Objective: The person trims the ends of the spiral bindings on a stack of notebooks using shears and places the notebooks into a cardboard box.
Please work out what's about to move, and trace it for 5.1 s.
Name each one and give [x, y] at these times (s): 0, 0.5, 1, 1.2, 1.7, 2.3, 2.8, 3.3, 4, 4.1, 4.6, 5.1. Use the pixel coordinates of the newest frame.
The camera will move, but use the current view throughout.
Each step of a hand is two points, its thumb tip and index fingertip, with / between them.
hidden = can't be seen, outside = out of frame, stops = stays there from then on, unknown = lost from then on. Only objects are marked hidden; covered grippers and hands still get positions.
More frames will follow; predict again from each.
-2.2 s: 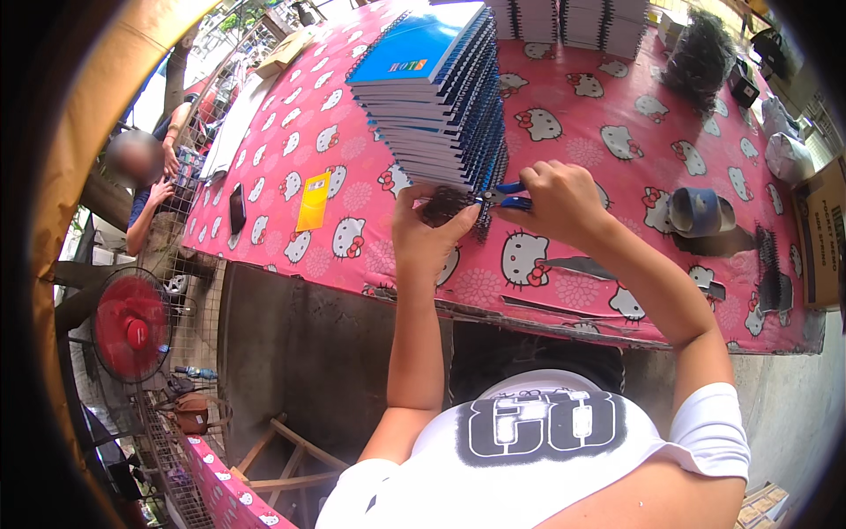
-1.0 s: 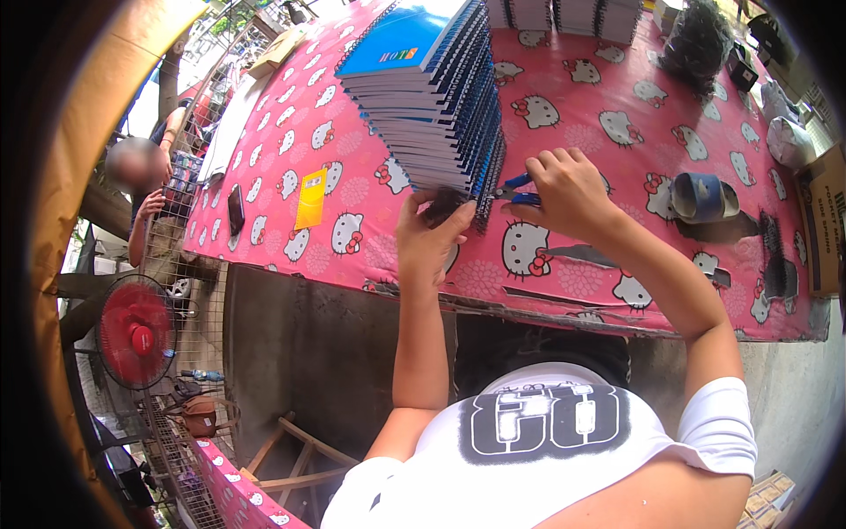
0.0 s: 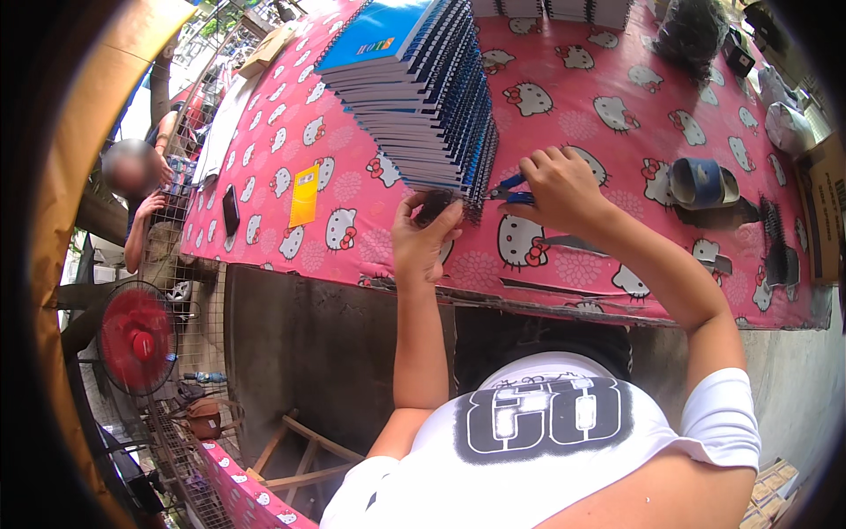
blue-handled cutting pliers: [508, 192] [507, 195] [504, 197] [505, 204] [505, 205] [503, 205] [504, 206] [502, 203] [576, 165] [569, 175] [595, 159] [592, 158]
bunch of black spiral offcuts: [435, 206] [440, 211] [444, 215] [443, 216] [448, 217] [449, 217] [456, 217] [463, 218] [496, 238] [505, 232] [537, 213] [628, 57]
left hand: [457, 206]/[429, 194] [462, 209]/[431, 197] [468, 210]/[436, 200] [467, 212]/[436, 203] [477, 213]/[446, 204] [474, 214]/[444, 206] [478, 214]/[452, 206] [479, 215]/[457, 202] [508, 239]/[494, 214] [524, 241]/[504, 211] [551, 214]/[538, 201] [623, 23]/[632, 40]
right hand: [500, 203]/[529, 175] [501, 207]/[530, 178] [500, 209]/[527, 182] [507, 222]/[537, 203] [502, 220]/[535, 201] [514, 231]/[539, 204] [512, 231]/[539, 205] [507, 222]/[532, 194] [593, 138]/[546, 167] [590, 149]/[539, 172] [617, 131]/[569, 149] [614, 135]/[567, 137]

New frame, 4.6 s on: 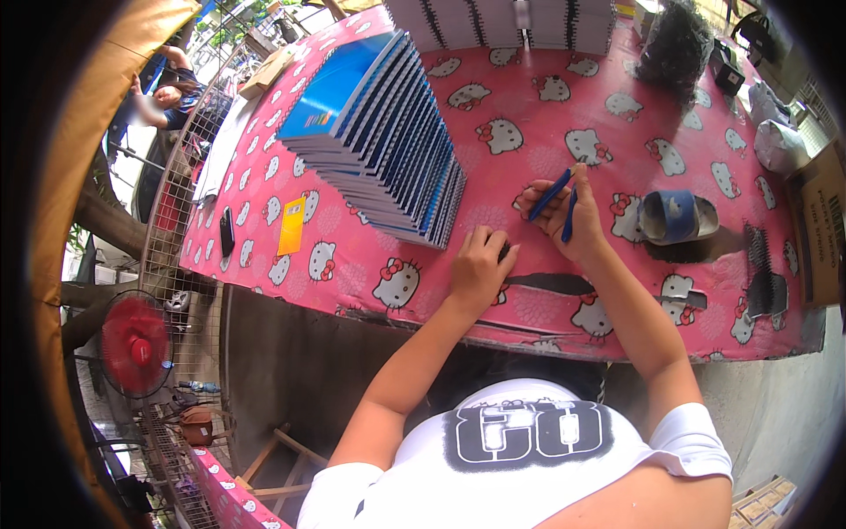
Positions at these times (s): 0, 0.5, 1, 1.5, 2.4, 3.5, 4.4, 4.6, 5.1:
blue-handled cutting pliers: [563, 196] [563, 194] hidden hidden [424, 152] [435, 165] [439, 174] [443, 176] [437, 189]
bunch of black spiral offcuts: [504, 250] [597, 88] hidden hidden hidden hidden hidden hidden hidden
left hand: [517, 251]/[504, 239] [593, 52]/[603, 69] outside [741, 87]/[724, 65] [426, 86]/[386, 103] [417, 85]/[400, 125] [433, 100]/[398, 132] [429, 113]/[394, 135] [428, 119]/[387, 137]
right hand: [586, 166]/[538, 186] [586, 168]/[538, 172] [547, 179]/[514, 180] [568, 166]/[536, 172] [427, 180]/[433, 126] [432, 188]/[435, 147] [437, 165]/[448, 168] [437, 196]/[440, 159] [438, 180]/[442, 188]

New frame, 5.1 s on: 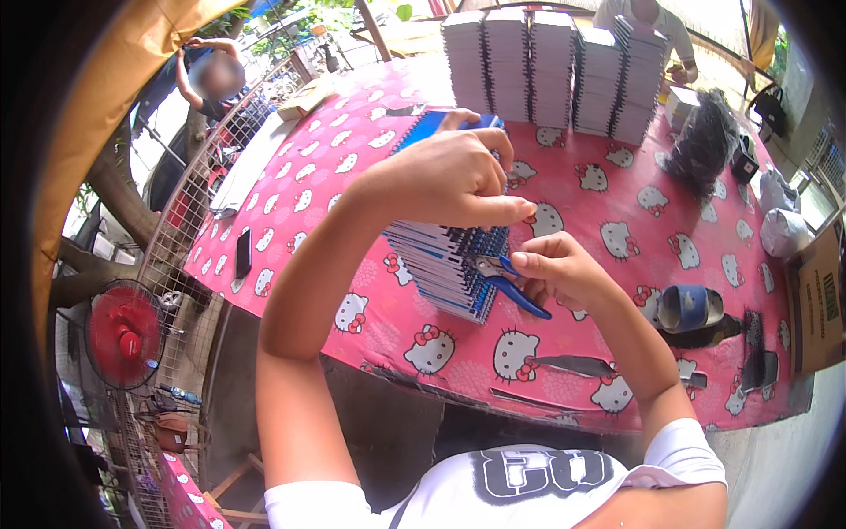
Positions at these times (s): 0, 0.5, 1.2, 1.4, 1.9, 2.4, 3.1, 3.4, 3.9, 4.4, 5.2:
blue-handled cutting pliers: [502, 275] [506, 272] [520, 305] [522, 308] [505, 276] [502, 275] [502, 273] [506, 279] [512, 285] stops
left hand: [517, 215]/[470, 220] [513, 217]/[472, 217] [476, 268]/[516, 224] [441, 254]/[472, 242] [440, 246]/[461, 244] [450, 246]/[468, 248] [457, 259]/[456, 257] [455, 255]/[455, 252] [454, 260]/[458, 254] [457, 268]/[457, 266] [455, 275]/[456, 271]
right hand: [510, 270]/[503, 273] [505, 287]/[507, 267] [513, 331]/[519, 293] [514, 330]/[519, 294] [508, 300]/[519, 254] [508, 269]/[511, 279] [504, 283]/[509, 270] [502, 293]/[514, 253] [511, 303]/[517, 261] [504, 302]/[510, 275] [512, 307]/[521, 270]

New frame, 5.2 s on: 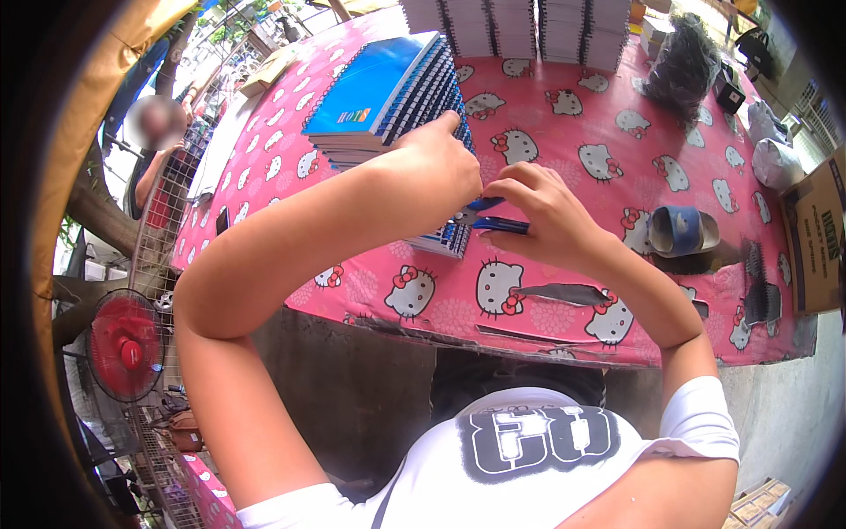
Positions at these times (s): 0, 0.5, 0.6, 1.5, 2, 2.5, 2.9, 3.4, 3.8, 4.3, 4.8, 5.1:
blue-handled cutting pliers: [484, 216] [490, 221] [488, 225] [480, 227] [486, 227] [488, 235] [488, 250] [491, 239] [493, 244] [485, 242] [488, 246] [492, 258]
left hand: [421, 205]/[421, 202] [427, 209]/[430, 206] [426, 207]/[430, 205] [433, 219]/[429, 215] [434, 215]/[435, 214] [435, 224]/[438, 220] [447, 221]/[456, 215] [437, 224]/[440, 223] [438, 227]/[438, 224] [435, 228]/[439, 227] [437, 235]/[446, 227] [439, 234]/[452, 226]
right hand: [486, 233]/[491, 192] [488, 245]/[491, 213] [490, 245]/[493, 207] [481, 238]/[493, 231] [488, 243]/[488, 204] [489, 252]/[492, 221] [478, 243]/[484, 244] [488, 258]/[490, 230] [484, 235]/[496, 241] [486, 258]/[489, 232] [485, 258]/[493, 228] [480, 250]/[496, 259]

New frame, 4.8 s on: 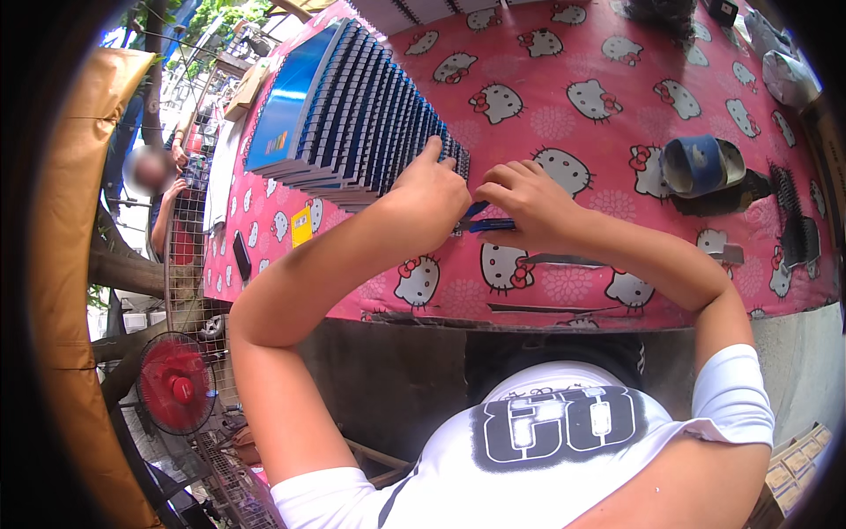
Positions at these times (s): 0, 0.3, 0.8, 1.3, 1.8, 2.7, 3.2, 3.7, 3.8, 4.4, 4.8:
blue-handled cutting pliers: [481, 220] [491, 231] [490, 219] [484, 222] [488, 223] [487, 224] [490, 225] [505, 224] [502, 226] [489, 221] [522, 203]
left hand: [425, 220]/[435, 208] [428, 218]/[443, 205] [424, 218]/[442, 208] [430, 220]/[444, 211] [430, 228]/[451, 211] [435, 227]/[451, 212] [439, 230]/[451, 215] [440, 226]/[459, 202] [437, 261]/[454, 229] [429, 267]/[374, 232] [452, 243]/[406, 210]
right hand: [481, 233]/[482, 199] [474, 226]/[496, 230] [484, 240]/[489, 215] [489, 239]/[484, 200] [498, 240]/[491, 204] [496, 239]/[495, 208] [500, 239]/[498, 207] [484, 225]/[508, 220] [484, 228]/[504, 216] [497, 232]/[497, 204] [531, 224]/[538, 182]

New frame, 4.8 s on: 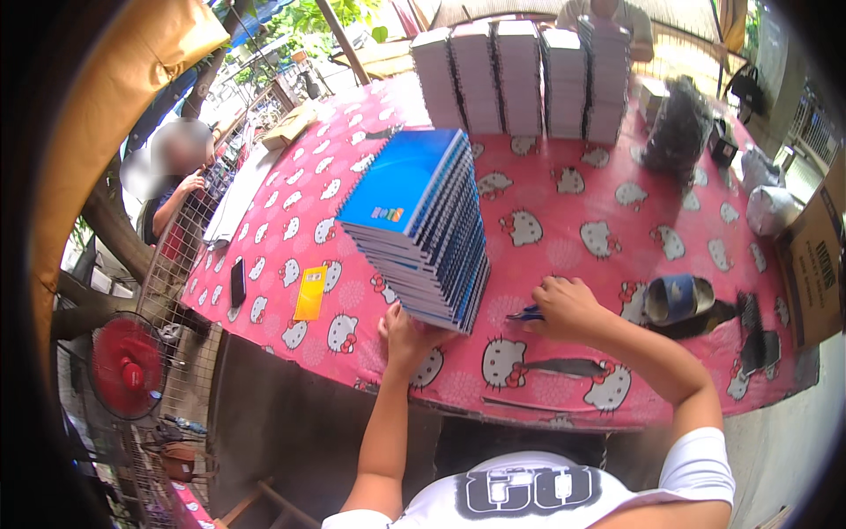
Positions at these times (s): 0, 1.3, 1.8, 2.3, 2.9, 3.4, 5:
blue-handled cutting pliers: [529, 315] [555, 303] [555, 303] [555, 303] [555, 303] [555, 303] [603, 338]
stack of blue spiral notebooks: [423, 227] [394, 152] [394, 125] [399, 109] [399, 94] [403, 89] [384, 100]
left hand: [457, 337]/[422, 298] [440, 224]/[409, 210] [433, 193]/[408, 184] [429, 171]/[407, 163] [427, 151]/[411, 143] [428, 142]/[411, 130] [441, 302]/[428, 269]
right hand: [531, 334]/[542, 300] [493, 199]/[499, 182] [504, 204]/[509, 184] [505, 202]/[508, 182] [505, 207]/[508, 184] [505, 210]/[510, 187] [608, 356]/[624, 333]

